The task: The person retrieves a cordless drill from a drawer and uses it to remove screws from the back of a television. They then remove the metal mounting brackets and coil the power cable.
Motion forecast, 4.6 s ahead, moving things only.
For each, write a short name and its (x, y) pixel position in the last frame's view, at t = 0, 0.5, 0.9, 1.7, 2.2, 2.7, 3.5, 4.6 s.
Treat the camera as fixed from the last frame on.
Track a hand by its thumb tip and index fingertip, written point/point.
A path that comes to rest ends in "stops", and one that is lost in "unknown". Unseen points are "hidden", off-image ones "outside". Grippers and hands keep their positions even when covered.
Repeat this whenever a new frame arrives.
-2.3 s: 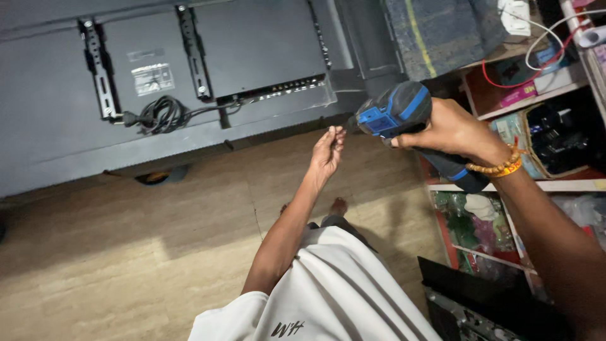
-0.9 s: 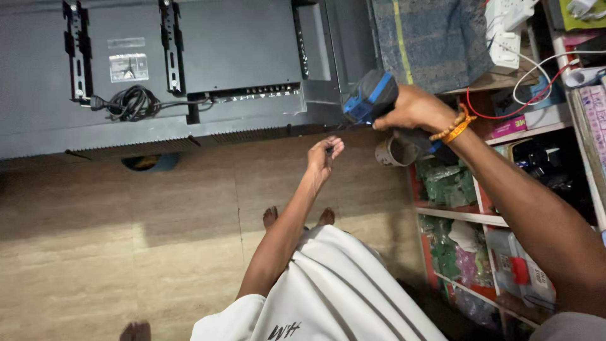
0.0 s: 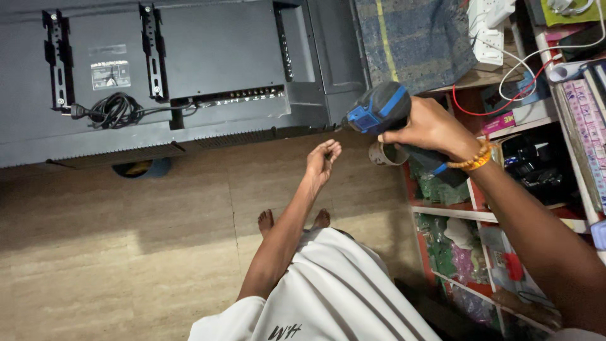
blue and black cordless drill: (383, 111) (378, 102) (393, 77) (362, 82) (344, 55) (398, 72) (366, 34) (367, 31)
handful of small dark screws: (328, 153) (331, 153) (334, 161) (322, 123) (330, 139) (326, 121) (320, 93) (321, 96)
left hand: (329, 142)/(334, 137) (332, 145)/(337, 140) (336, 152)/(343, 146) (317, 114)/(323, 105) (327, 131)/(334, 122) (320, 102)/(330, 101) (318, 82)/(323, 74) (318, 85)/(326, 82)
right hand: (383, 139)/(384, 114) (382, 129)/(386, 108) (392, 110)/(400, 89) (362, 114)/(360, 86) (353, 87)/(353, 75) (399, 106)/(397, 77) (368, 64)/(369, 39) (372, 61)/(370, 36)

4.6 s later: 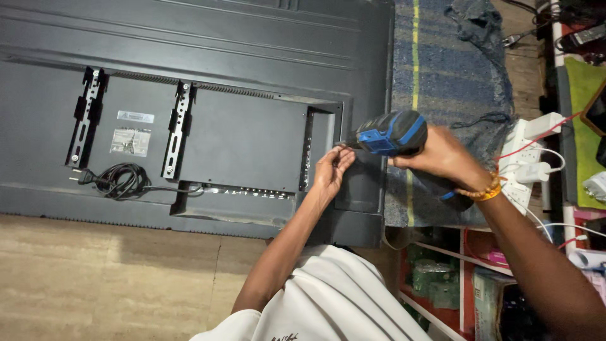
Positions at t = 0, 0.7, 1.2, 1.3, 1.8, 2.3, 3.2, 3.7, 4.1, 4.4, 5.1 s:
blue and black cordless drill: (394, 134) (388, 133) (389, 135) (384, 141) (401, 103) (420, 142) (378, 100) (306, 85) (315, 64) (317, 70) (339, 116)
handful of small dark screws: (336, 162) (337, 164) (341, 162) (342, 164) (340, 168) (333, 163) (321, 153) (287, 148) (273, 151) (275, 148) (287, 141)
left hand: (335, 151)/(343, 150) (337, 153)/(345, 145) (340, 154)/(348, 146) (344, 155)/(350, 147) (341, 160)/(350, 153) (345, 144)/(353, 145) (319, 141)/(327, 137) (284, 137)/(295, 131) (273, 139)/(284, 134) (273, 136)/(285, 132) (289, 129)/(298, 127)
right hand: (393, 165)/(396, 138) (390, 159)/(393, 140) (389, 165)/(386, 133) (396, 165)/(382, 126) (396, 135)/(400, 122) (416, 170)/(420, 144) (371, 129)/(375, 106) (308, 115)/(311, 91) (318, 93)/(326, 87) (317, 100)/(325, 85) (320, 138)/(337, 119)

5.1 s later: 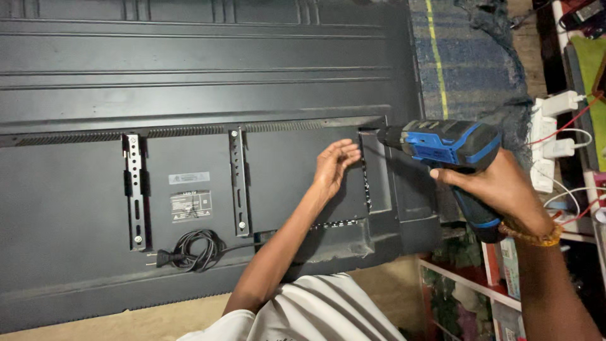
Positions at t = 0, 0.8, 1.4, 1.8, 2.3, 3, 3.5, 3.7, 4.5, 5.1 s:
blue and black cordless drill: (451, 148) (422, 146) (431, 130) (463, 185) (436, 243) (440, 245) (429, 192) (420, 186) (437, 198) (440, 258)
handful of small dark screws: (341, 159) (349, 163) (349, 171) (348, 166) (349, 219) (353, 215) (354, 212) (343, 208) hidden hidden
left hand: (341, 147)/(350, 143) (350, 155)/(360, 145) (349, 159)/(359, 156) (349, 152)/(357, 152) (354, 210)/(366, 207) (357, 205)/(368, 201) (355, 198)/(367, 201) (341, 193)/(353, 197) (330, 145)/(331, 153) (400, 139)/(390, 145)
right hand: (435, 174)/(443, 149) (414, 175)/(419, 147) (426, 163)/(427, 136) (445, 211)/(451, 177) (425, 267)/(434, 247) (427, 265)/(438, 228) (432, 221)/(423, 172) (423, 215)/(424, 182) (433, 225)/(442, 201) (428, 279)/(440, 245)

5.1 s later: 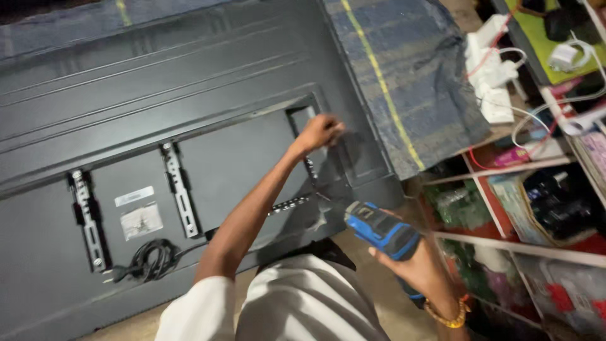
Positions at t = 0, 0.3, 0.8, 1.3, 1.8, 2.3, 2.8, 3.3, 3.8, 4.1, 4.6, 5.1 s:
blue and black cordless drill: (382, 230) (400, 222) (406, 206) (377, 234) (378, 236) (377, 236) (378, 237) (376, 232) (373, 227) (375, 224) (395, 202) (393, 187)
left hand: (342, 127)/(336, 135) (378, 123)/(375, 122) (363, 125)/(369, 119) (272, 192)/(269, 188) (288, 200)/(288, 194) (294, 196)/(291, 187) (290, 192)/(286, 185) (287, 192)/(285, 183) (284, 199)/(284, 190) (278, 186)/(272, 176) (313, 189)/(310, 181) (325, 183)/(321, 179)
right hand: (373, 253)/(381, 217) (388, 243)/(403, 214) (395, 223)/(410, 194) (367, 251)/(375, 213) (363, 252)/(375, 217) (363, 254)/(377, 220) (365, 255)/(376, 224) (363, 252)/(373, 229) (363, 248)/(374, 223) (365, 244)/(374, 227) (381, 221)/(392, 203) (381, 202)/(389, 187)

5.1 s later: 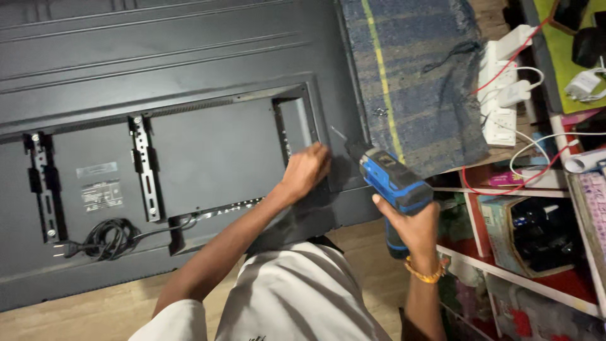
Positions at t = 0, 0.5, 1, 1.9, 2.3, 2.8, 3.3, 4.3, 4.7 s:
blue and black cordless drill: (394, 183) (456, 144) (313, 233) (314, 182) (245, 152) (217, 141) (206, 131) (188, 80) (174, 85)
left hand: (326, 166)/(322, 161) (368, 114)/(367, 110) (248, 214)/(256, 210) (191, 238)/(196, 234) (178, 165)/(160, 153) (195, 128)/(186, 112) (203, 126)/(196, 113) (205, 123)/(201, 110) (207, 122)/(205, 109)
right hand: (378, 197)/(390, 182) (429, 158)/(454, 144) (306, 251)/(307, 207) (298, 199)/(322, 185) (238, 179)/(253, 162) (211, 167)/(223, 145) (202, 162)/(213, 135) (205, 120)/(210, 113) (191, 122)/(197, 113)

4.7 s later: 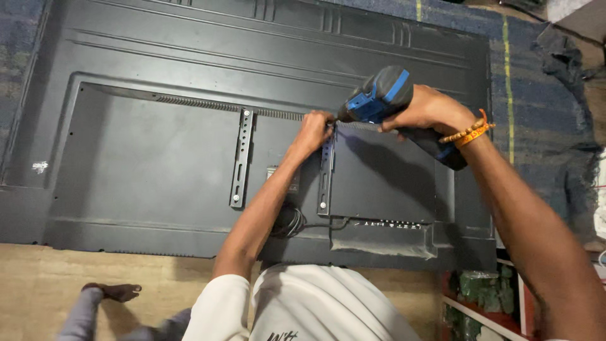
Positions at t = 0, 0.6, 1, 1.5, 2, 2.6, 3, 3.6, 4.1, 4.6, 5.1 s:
blue and black cordless drill: (380, 98) (371, 92) (382, 106) (281, 105) (249, 100) (240, 94) (239, 86) (220, 72) (218, 74) (205, 60) (235, 78)
silver bracket bolt with washer: (331, 123) (315, 108) (304, 98) hidden hidden hidden hidden hidden hidden hidden hidden
silver bracket bolt with washer: (247, 113) (247, 113) (247, 113) (247, 113) (247, 113) (247, 113) (247, 113) (247, 113) (247, 113) (247, 113) (183, 107)
left hand: (329, 131)/(333, 120) (331, 129)/(334, 120) (309, 106)/(311, 101) (228, 126)/(224, 112) (227, 126)/(226, 116) (225, 125)/(223, 117) (225, 126)/(223, 116) (227, 127)/(223, 105) (216, 113)/(214, 83) (215, 126)/(203, 98) (216, 114)/(210, 109)
right hand: (383, 130)/(385, 124) (381, 122)/(384, 116) (388, 141)/(392, 121) (284, 137)/(289, 122) (258, 131)/(262, 117) (248, 124)/(252, 108) (253, 112)/(256, 95) (241, 100)/(247, 92) (232, 107)/(231, 97) (229, 92)/(235, 83) (249, 113)/(243, 85)

